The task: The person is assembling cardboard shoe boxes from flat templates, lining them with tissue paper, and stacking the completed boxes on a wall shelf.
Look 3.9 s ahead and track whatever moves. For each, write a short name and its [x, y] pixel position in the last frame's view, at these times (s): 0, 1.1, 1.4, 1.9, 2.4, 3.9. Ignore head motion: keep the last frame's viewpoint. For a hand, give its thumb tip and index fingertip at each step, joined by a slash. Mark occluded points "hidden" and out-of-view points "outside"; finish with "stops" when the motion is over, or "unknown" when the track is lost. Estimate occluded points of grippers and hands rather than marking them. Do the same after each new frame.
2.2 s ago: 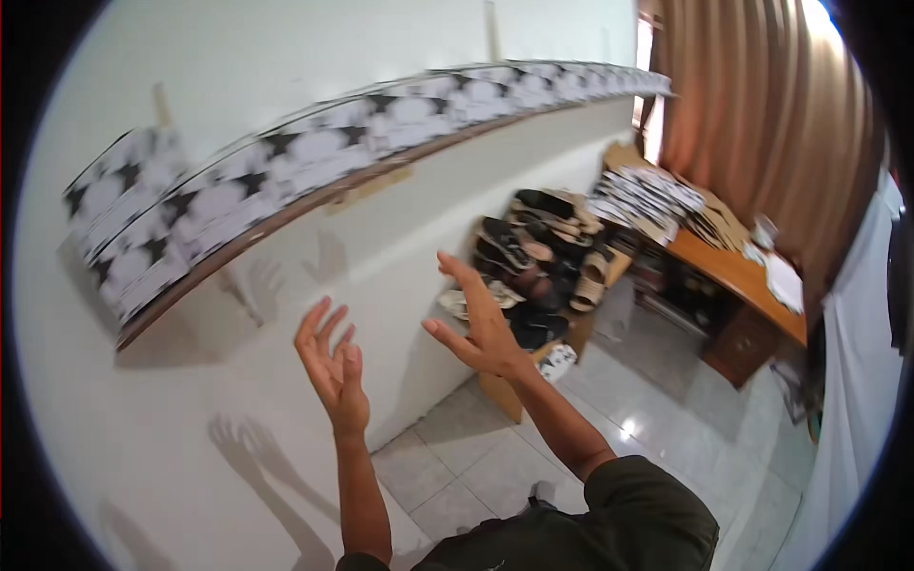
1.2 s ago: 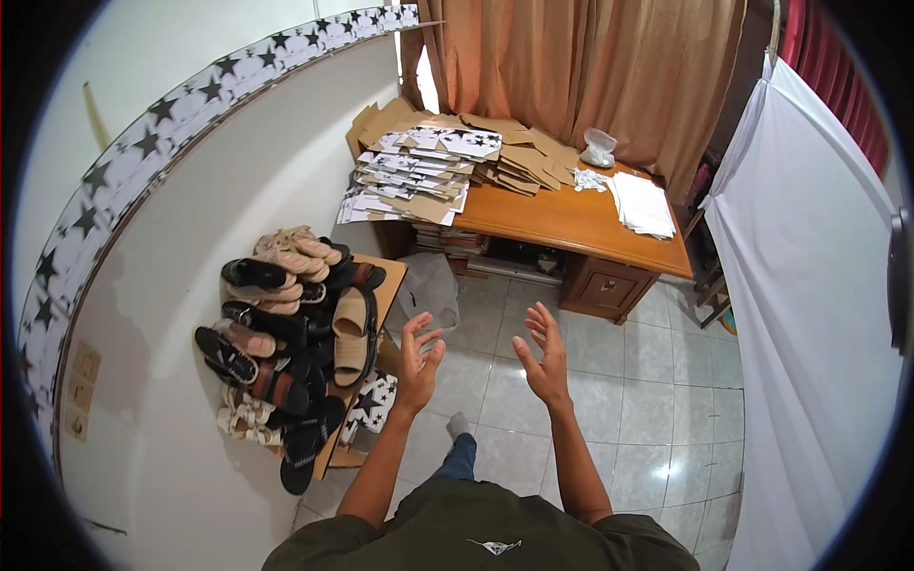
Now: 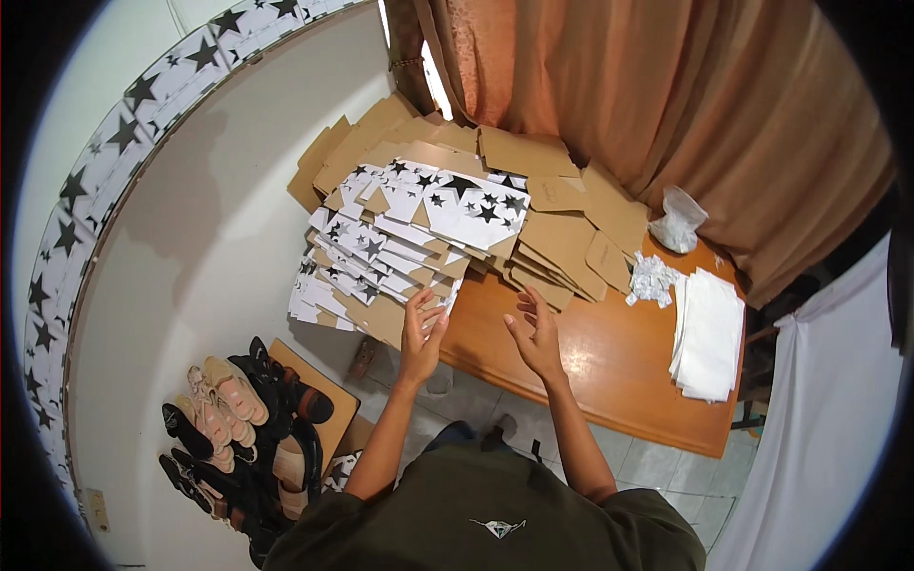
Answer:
star-patterned cardboard shoe box: [473, 211] [476, 206] [478, 184] [505, 136] [636, 252] [630, 350]
left hand: [444, 316]/[428, 289] [463, 250]/[460, 219] [450, 217]/[465, 193] [473, 139]/[474, 140] [630, 239]/[629, 238] [604, 321]/[603, 305]
right hand: [507, 318]/[528, 286] [517, 227]/[517, 221] [516, 192]/[518, 185] [499, 248]/[542, 201] [601, 354]/[652, 304] [670, 344]/[664, 355]

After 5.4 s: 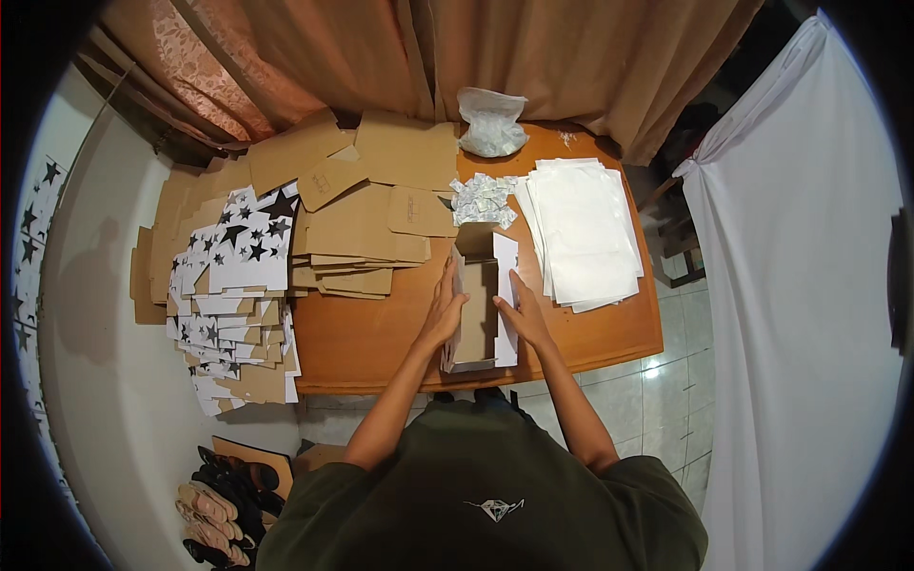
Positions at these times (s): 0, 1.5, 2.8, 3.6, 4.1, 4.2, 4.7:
left hand: [466, 292]/[451, 260] [483, 308]/[471, 274] [461, 340]/[469, 331] [464, 336]/[472, 326] [464, 264]/[462, 244] [470, 239]/[472, 219] [472, 261]/[480, 256]
right hand: [494, 300]/[513, 271] [468, 368]/[496, 289] [477, 324]/[488, 290] [479, 323]/[490, 291] [478, 323]/[491, 295] [478, 318]/[491, 294] [477, 300]/[488, 285]

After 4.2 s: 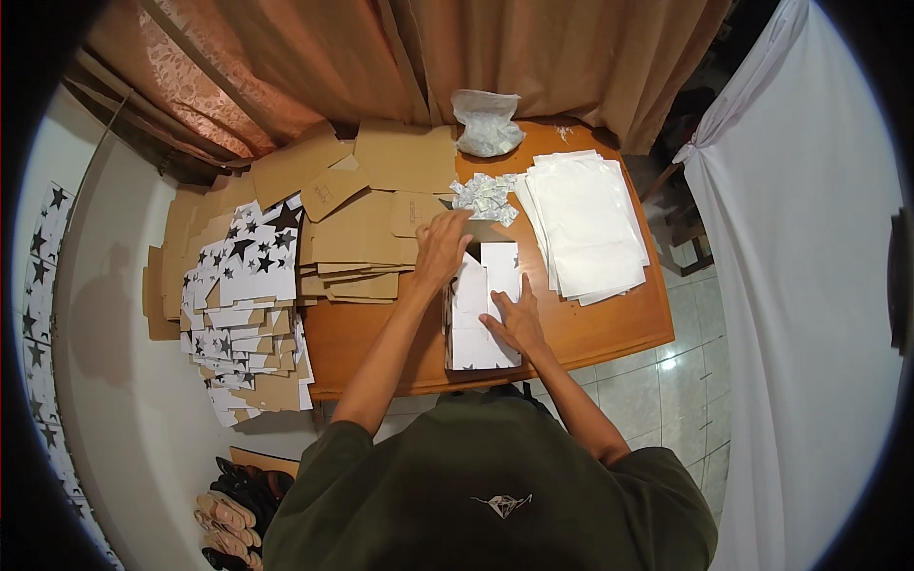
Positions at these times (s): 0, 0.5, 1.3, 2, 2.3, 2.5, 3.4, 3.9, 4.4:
left hand: [471, 239]/[472, 218] [475, 260]/[483, 255] [467, 282]/[478, 276] [473, 292]/[475, 275] [479, 354]/[472, 295] [472, 342]/[474, 305] [472, 340]/[465, 285] [473, 337]/[442, 274] [475, 337]/[462, 274]
right hand: [485, 317]/[497, 292] [483, 299]/[494, 284] [486, 293]/[493, 266] [481, 298]/[487, 271] [484, 306]/[487, 271] [479, 311]/[485, 270] [477, 313]/[495, 265] [479, 305]/[502, 283] [472, 314]/[514, 273]

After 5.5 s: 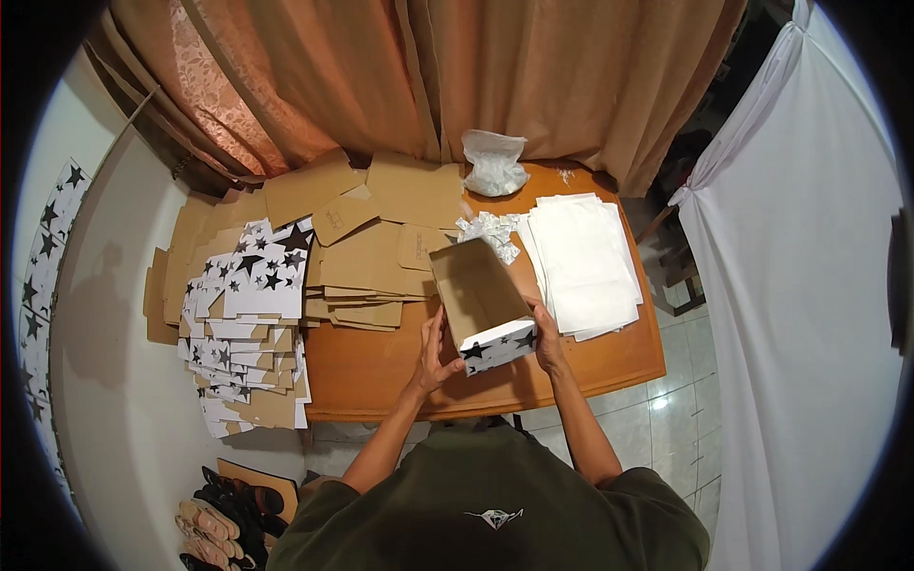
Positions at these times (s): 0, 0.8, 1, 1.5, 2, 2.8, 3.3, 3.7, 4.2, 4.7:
star-patterned cardboard shoe box: [483, 305] [484, 324] [483, 322] [478, 319] [477, 324] [475, 318] [471, 316] [473, 318] [474, 316] [471, 308]
left hand: [463, 364]/[438, 307] [424, 286]/[426, 277] [427, 291]/[427, 277] [423, 344]/[416, 338] [403, 341]/[402, 320] [421, 288]/[414, 294] [415, 337]/[409, 332] [429, 353]/[422, 339] [426, 352]/[422, 342] [447, 329]/[441, 314]
right hand: [541, 306]/[522, 295] [540, 338]/[522, 355] [543, 331]/[525, 345] [549, 306]/[539, 308] [540, 316]/[540, 298] [521, 285]/[527, 289] [522, 328]/[533, 311] [513, 342]/[529, 317] [515, 339]/[528, 317] [536, 335]/[558, 314]

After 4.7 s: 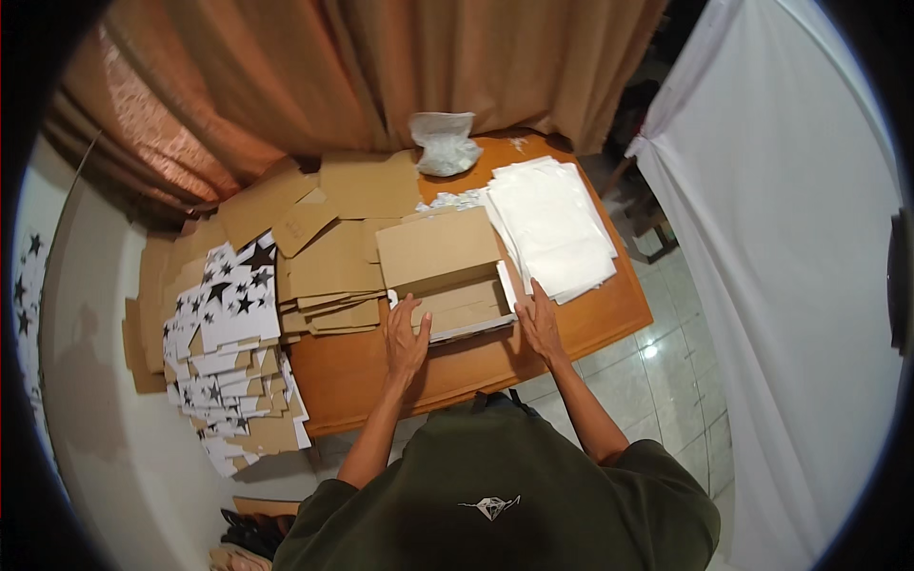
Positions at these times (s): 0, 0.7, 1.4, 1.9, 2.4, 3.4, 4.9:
white tissue paper sheet: [551, 227] [551, 227] [546, 226] [560, 210] [513, 244] [451, 295] [456, 318]
left hand: [429, 316]/[419, 302] [549, 268]/[542, 257] [550, 272]/[548, 264] [537, 212]/[538, 210] [482, 265]/[491, 254] [396, 331]/[389, 333] [435, 338]/[442, 302]
right hand: [518, 305]/[536, 280] [578, 270]/[586, 252] [573, 263]/[573, 246] [608, 218]/[602, 214] [561, 236]/[546, 233] [515, 266]/[522, 246] [470, 328]/[455, 295]

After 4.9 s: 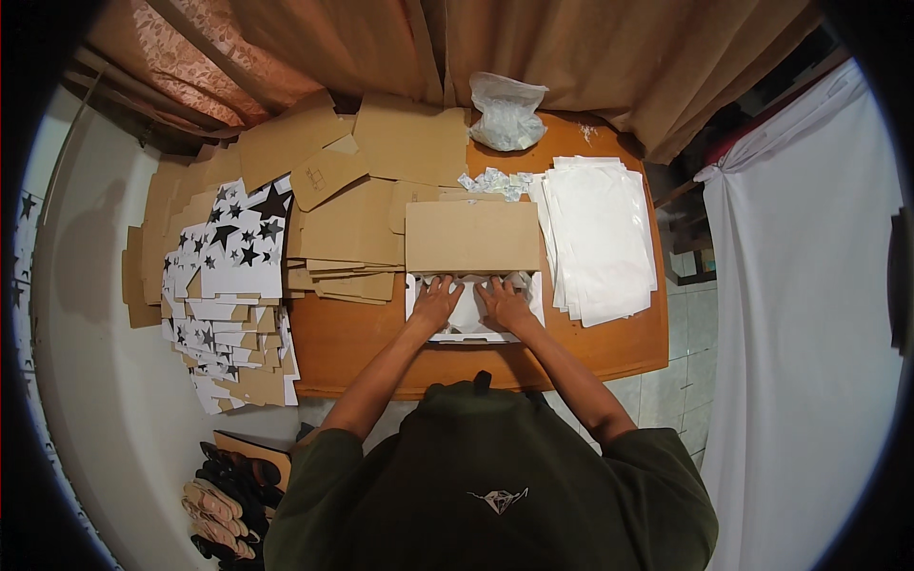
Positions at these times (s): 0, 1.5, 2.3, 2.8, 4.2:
star-patterned cardboard shoe box: [474, 285] [431, 309] [434, 301] stops
white tissue paper sheet: [471, 308] [444, 328] [452, 329] stops
small silica gel packet: hidden hidden hidden [502, 209] [446, 313]
left hand: [445, 323]/[460, 286] [432, 350]/[430, 301] [495, 222]/[488, 210] [491, 208]/[492, 205] [439, 315]/[438, 311]
right hand: [483, 321]/[477, 282] [472, 319]/[445, 298] [519, 244]/[522, 228] [505, 217]/[511, 208] [452, 310]/[451, 307]

